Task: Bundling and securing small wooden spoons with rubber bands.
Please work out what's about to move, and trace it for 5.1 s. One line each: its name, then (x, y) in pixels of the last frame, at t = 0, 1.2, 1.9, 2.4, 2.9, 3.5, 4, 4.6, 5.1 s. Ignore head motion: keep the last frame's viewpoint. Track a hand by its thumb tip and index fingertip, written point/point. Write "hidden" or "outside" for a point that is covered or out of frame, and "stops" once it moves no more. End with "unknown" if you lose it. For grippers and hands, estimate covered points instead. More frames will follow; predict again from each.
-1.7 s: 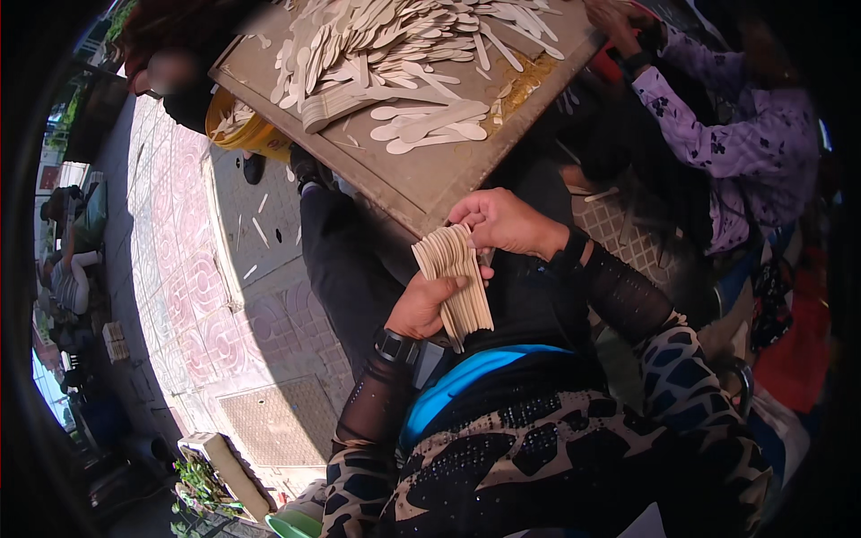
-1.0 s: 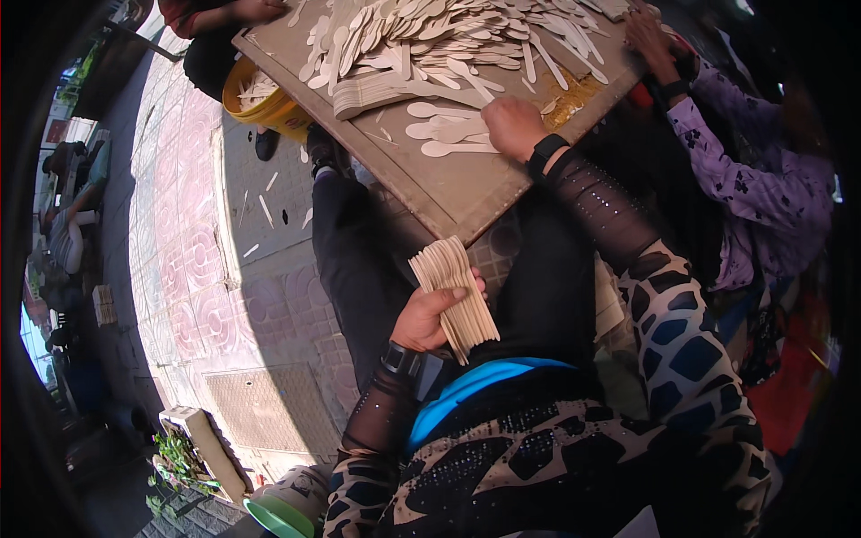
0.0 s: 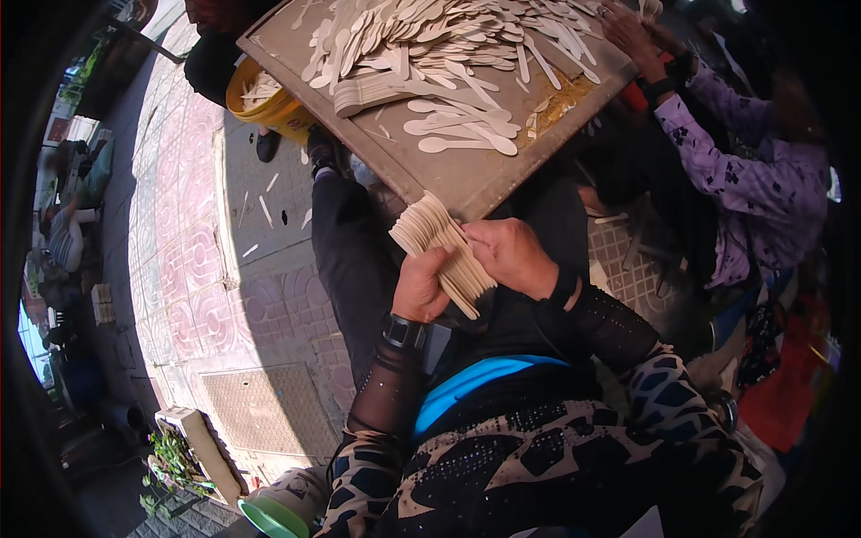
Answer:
stacked bundle of wooden spoons: (443, 253) (427, 246) (434, 248) (434, 252) (436, 252) (430, 251) (440, 253) (465, 312) (472, 322)
single wooden spoon: (455, 226) (456, 183) (462, 229) (467, 214) (467, 216) (451, 229) hidden hidden hidden
left hand: (450, 246)/(455, 224) (432, 236)/(436, 216) (450, 243)/(454, 218) (436, 246)/(444, 218) (442, 249)/(449, 221) (437, 245)/(441, 216) (447, 248)/(452, 223) (473, 311)/(489, 283) (484, 324)/(506, 300)
right hand: (474, 237)/(472, 239) (455, 194)/(456, 206) (462, 254)/(461, 248) (485, 232)/(480, 234) (483, 227)/(480, 230) (476, 244)/(469, 244) (475, 247)/(472, 238) (478, 278)/(455, 244) (475, 291)/(454, 267)

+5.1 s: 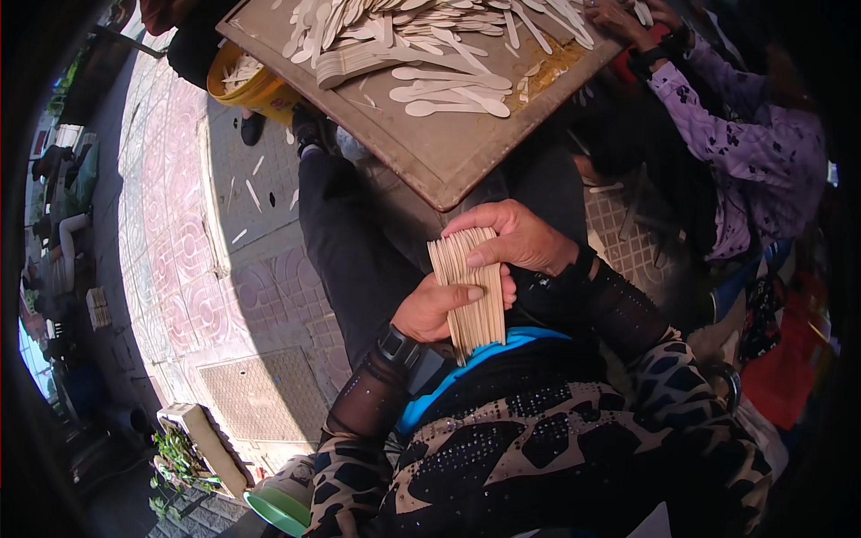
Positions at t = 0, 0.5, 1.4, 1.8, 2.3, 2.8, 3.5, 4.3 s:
stacked bundle of wooden spoons: (468, 292) (416, 223) (398, 219) (397, 215) (375, 208) (437, 222) (470, 259) (450, 247)
single wooden spoon: hidden hidden hidden hidden (450, 114) (475, 212) hidden hidden
left hand: (481, 293)/(503, 267) (417, 211)/(432, 185) (400, 209)/(412, 181) (398, 210)/(408, 183) (383, 203)/(389, 177) (451, 229)/(457, 196) (484, 261)/(491, 223) (461, 246)/(468, 224)
right hand: (469, 258)/(446, 234) (449, 279)/(437, 251) (466, 212)/(469, 198) (504, 83)/(505, 79) (497, 110)/(510, 119) (479, 181)/(477, 186) (486, 216)/(473, 217) (499, 79)/(496, 79)

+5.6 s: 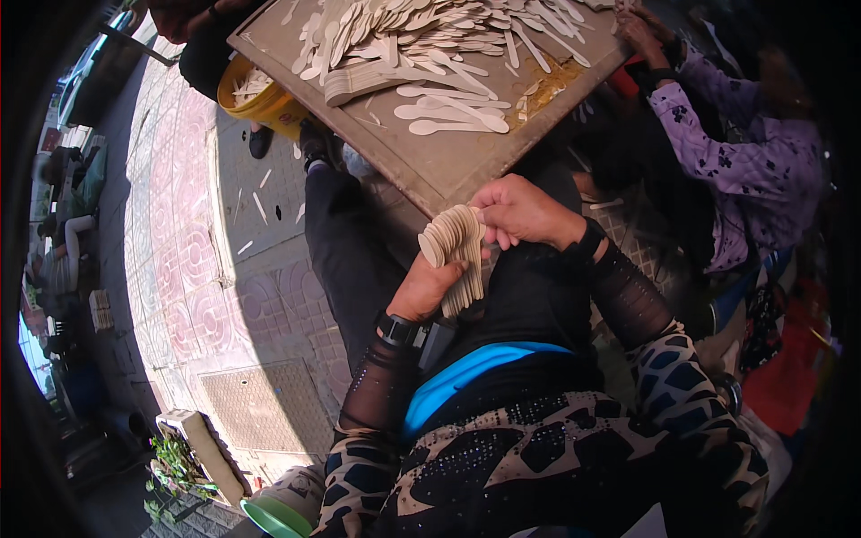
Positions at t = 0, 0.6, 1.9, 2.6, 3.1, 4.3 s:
stacked bundle of wooden spoons: (456, 256) (443, 258) (436, 242) (466, 281) (476, 299) (422, 237)
single wooden spoon: (480, 116) (478, 115) (475, 231) (493, 266) hidden hidden
single wooden spoon: (449, 126) (449, 126) (449, 126) (449, 126) (449, 126) (445, 208)
left hand: (464, 269)/(475, 226) (457, 261)/(463, 236) (450, 252)/(454, 209) (477, 287)/(489, 252) (484, 302)/(507, 273) (423, 238)/(432, 206)
right hand: (481, 215)/(471, 223) (500, 132)/(508, 129) (491, 198)/(491, 203) (487, 229)/(485, 232) (483, 260)/(469, 249) (441, 208)/(447, 208)

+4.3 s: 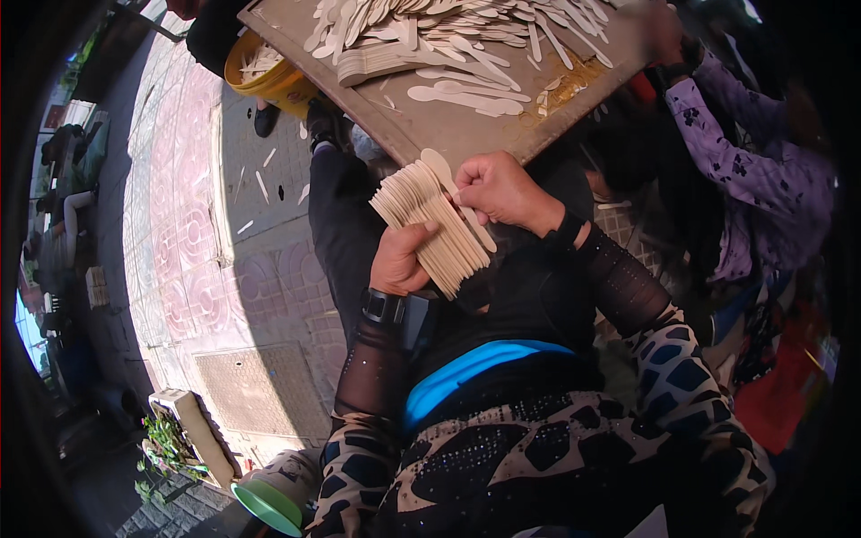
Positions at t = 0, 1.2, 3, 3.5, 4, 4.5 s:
stacked bundle of wooden spoons: (432, 226) (442, 244) (459, 224) (462, 232) (461, 225) (456, 240)
left hand: (434, 227)/(443, 195) (450, 243)/(462, 212) (467, 223)/(476, 190) (476, 240)/(480, 207) (469, 245)/(476, 216) (476, 255)/(467, 219)
right hand: (453, 197)/(460, 198) (474, 273)/(469, 290) (503, 206)/(500, 205) (515, 257)/(500, 266) (510, 253)/(519, 201) (501, 273)/(490, 198)

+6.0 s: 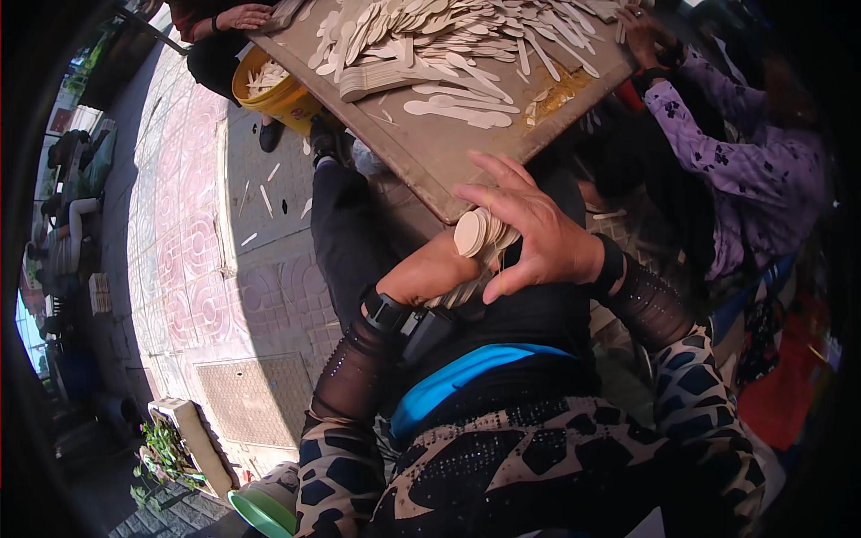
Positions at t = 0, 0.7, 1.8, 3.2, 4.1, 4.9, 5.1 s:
stacked bundle of wooden spoons: (474, 252) (456, 238) (456, 204) (449, 237) (474, 235) (462, 225) (469, 230)
thin yellow rubber band: hidden hidden (493, 210) hidden hidden (450, 211) (457, 216)
left hand: (486, 270)/(506, 233) (484, 245)/(494, 219) (473, 211)/(479, 180) (459, 241)/(460, 226) (458, 255)/(465, 217) (434, 188)/(445, 174) (437, 191)/(450, 174)
right hand: (489, 298)/(466, 181) (485, 276)/(433, 221) (460, 235)/(500, 166) (495, 253)/(493, 231) (515, 165)/(500, 219) (488, 248)/(481, 255) (494, 249)/(486, 251)

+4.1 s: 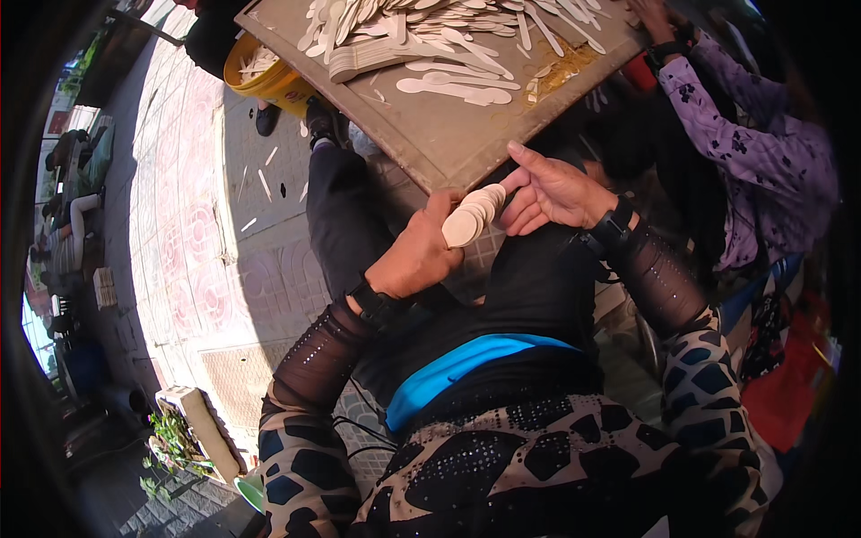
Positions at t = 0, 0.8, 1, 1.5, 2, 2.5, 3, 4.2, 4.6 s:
stacked bundle of wooden spoons: (471, 219) (456, 209) (463, 215) (460, 203) (432, 121) (439, 109) (443, 109) (446, 115) (465, 114)
thin yellow rubber band: hidden (443, 195) (450, 200) (432, 195) (402, 120) (426, 108) (426, 109) hidden (438, 116)
left hand: (453, 241)/(461, 201) (423, 170)/(438, 155) (425, 174)/(441, 155) (407, 160)/(424, 156) (383, 93)/(393, 97) (418, 102)/(394, 94) (435, 142)/(412, 81) (447, 151)/(420, 86) (436, 138)/(419, 89)
right hand: (514, 144)/(499, 202) (484, 235)/(478, 241) (491, 235)/(484, 237) (496, 197)/(492, 201) (466, 138)/(463, 100) (481, 126)/(474, 99) (476, 140)/(472, 102) unknown

